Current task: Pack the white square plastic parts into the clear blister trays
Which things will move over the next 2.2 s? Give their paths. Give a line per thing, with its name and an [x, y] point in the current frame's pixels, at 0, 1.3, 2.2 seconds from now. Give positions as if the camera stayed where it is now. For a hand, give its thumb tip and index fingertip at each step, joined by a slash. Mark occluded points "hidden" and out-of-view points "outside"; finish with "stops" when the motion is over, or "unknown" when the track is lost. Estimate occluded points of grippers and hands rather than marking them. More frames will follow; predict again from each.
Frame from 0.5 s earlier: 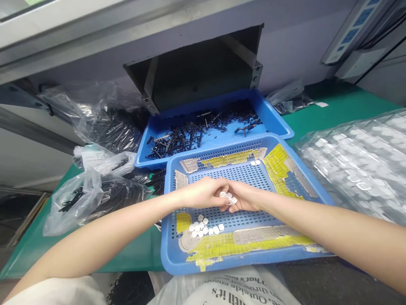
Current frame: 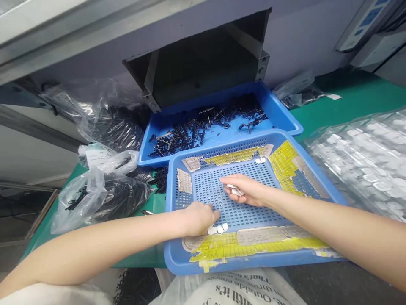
handful of white square plastic parts: [235, 190] [243, 177] [298, 180]
left hand: [206, 233]/[212, 220] [228, 192]/[230, 196] [250, 215]/[251, 211]
right hand: [218, 181]/[226, 187] [232, 163]/[236, 168] [281, 168]/[279, 167]

